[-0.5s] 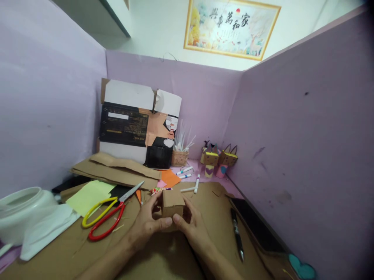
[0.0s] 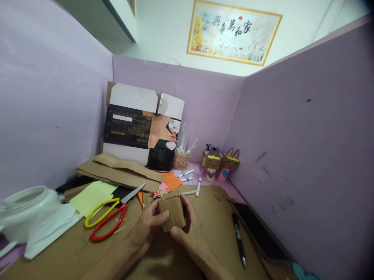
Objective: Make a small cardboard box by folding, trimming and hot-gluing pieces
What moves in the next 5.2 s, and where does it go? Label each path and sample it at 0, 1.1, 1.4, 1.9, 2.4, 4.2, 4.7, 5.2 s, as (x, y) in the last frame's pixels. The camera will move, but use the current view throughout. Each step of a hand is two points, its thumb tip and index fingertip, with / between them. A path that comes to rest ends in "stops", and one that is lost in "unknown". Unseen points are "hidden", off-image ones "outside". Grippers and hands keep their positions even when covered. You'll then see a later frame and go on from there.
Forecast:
small brown cardboard box: (172, 212) (175, 225) (173, 215) (174, 214) (172, 220) (185, 208) (178, 217) (179, 217)
scissors with red and yellow handles: (115, 212) (115, 212) (115, 212) (115, 212) (115, 212) (144, 215) (145, 222) (145, 223)
left hand: (171, 213)/(173, 198) (163, 236)/(176, 199) (170, 210)/(174, 199) (162, 200)/(159, 186) (173, 216)/(172, 207) (144, 215)/(155, 199) (143, 219)/(154, 203) (138, 219)/(152, 203)
right hand: (172, 228)/(180, 194) (192, 218)/(172, 202) (184, 227)/(180, 199) (181, 236)/(180, 197) (176, 242)/(175, 198) (186, 218)/(188, 191) (176, 232)/(181, 196) (177, 232)/(180, 195)

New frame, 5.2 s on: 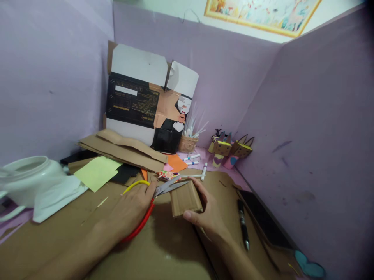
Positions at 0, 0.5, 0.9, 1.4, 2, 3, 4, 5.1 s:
small brown cardboard box: (186, 199) (187, 199) (188, 199) (185, 201) (180, 205) (180, 204) (188, 195) (186, 200)
scissors with red and yellow handles: (150, 201) (149, 201) (150, 201) (150, 199) (151, 203) (139, 186) (148, 202) (146, 202)
left hand: (142, 197)/(157, 183) (143, 197)/(157, 186) (145, 199)/(158, 188) (148, 199)/(159, 185) (144, 204)/(157, 190) (151, 186)/(150, 183) (148, 197)/(161, 186) (144, 199)/(160, 185)
right hand: (184, 214)/(188, 178) (186, 215)/(188, 178) (187, 214)/(188, 178) (183, 219)/(186, 179) (175, 222)/(182, 182) (174, 225)/(180, 181) (193, 215)/(194, 178) (189, 223)/(192, 181)

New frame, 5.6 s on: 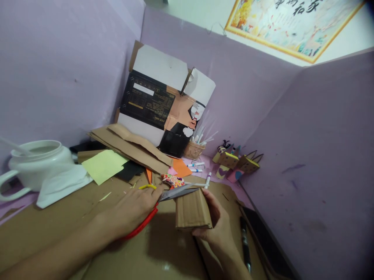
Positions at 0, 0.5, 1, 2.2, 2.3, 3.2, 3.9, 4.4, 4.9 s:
small brown cardboard box: (193, 210) (192, 205) (189, 210) (198, 208) (197, 208) (197, 208) (180, 217) (192, 211) (192, 211)
scissors with red and yellow handles: (154, 204) (150, 200) (152, 195) (156, 207) (155, 208) hidden (152, 203) (154, 209) hidden
left hand: (149, 201)/(166, 190) (149, 198)/(160, 197) (169, 195)/(166, 190) (153, 206)/(166, 193) (153, 206)/(165, 192) unknown
right hand: (194, 235)/(201, 191) (200, 225)/(201, 188) (195, 237)/(193, 192) (204, 230)/(203, 188) (203, 232)/(203, 189) (201, 232)/(203, 189) (189, 231)/(189, 190) (193, 223)/(200, 187) (174, 231)/(205, 183)

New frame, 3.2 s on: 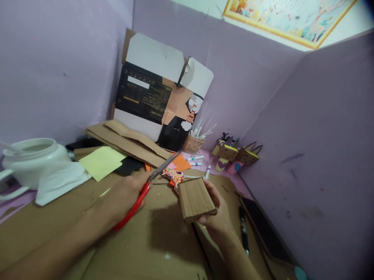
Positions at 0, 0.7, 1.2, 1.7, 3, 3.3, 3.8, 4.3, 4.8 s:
small brown cardboard box: (196, 200) (179, 209) (192, 203) (191, 203) (200, 191) (194, 194) (191, 196) (204, 194) (202, 195)
scissors with red and yellow handles: hidden (151, 197) (154, 203) hidden (151, 194) (155, 198) (155, 198) (152, 196) (149, 190)
right hand: (201, 223)/(202, 181) (188, 222)/(188, 183) (193, 214)/(199, 179) (174, 223)/(204, 176) (202, 194)/(200, 180) (194, 201)/(198, 180) (190, 204)/(194, 181) (207, 211)/(205, 177) (208, 220)/(208, 180)

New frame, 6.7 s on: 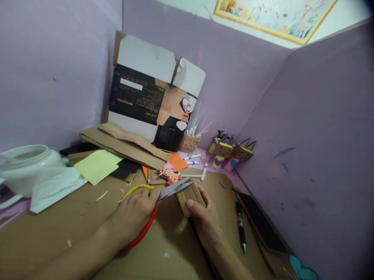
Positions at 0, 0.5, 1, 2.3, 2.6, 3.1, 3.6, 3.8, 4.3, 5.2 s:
scissors with red and yellow handles: (153, 205) (153, 206) hidden (148, 202) (148, 201) (149, 203) (147, 201) (138, 188) (141, 186) (138, 188)
right hand: (189, 202)/(192, 184) (189, 201)/(193, 184) (192, 196)/(193, 182) (193, 195)/(195, 184) (192, 196)/(195, 183) (188, 198)/(193, 186) (190, 197)/(192, 185) (193, 196)/(192, 185) (189, 205)/(190, 184) (186, 206)/(189, 184)

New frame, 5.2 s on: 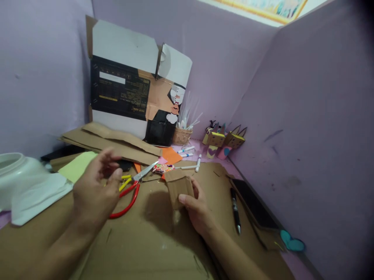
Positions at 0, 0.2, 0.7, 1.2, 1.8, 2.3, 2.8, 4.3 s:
small brown cardboard box: (179, 189) (177, 190) (167, 191) (167, 191) (166, 193) (168, 191) (169, 189) (167, 195)
left hand: (123, 170)/(114, 155) (152, 188)/(141, 160) (172, 198)/(165, 175) (172, 202)/(163, 177) (173, 206)/(164, 179) (170, 204)/(164, 179) (169, 195)/(163, 168) (166, 189)/(166, 181)
right hand: (180, 199)/(182, 177) (179, 202)/(178, 178) (176, 200)/(177, 188) (178, 201)/(173, 187) (176, 206)/(176, 207) (179, 200)/(176, 202) (178, 196)/(179, 194) (174, 206)/(169, 192)

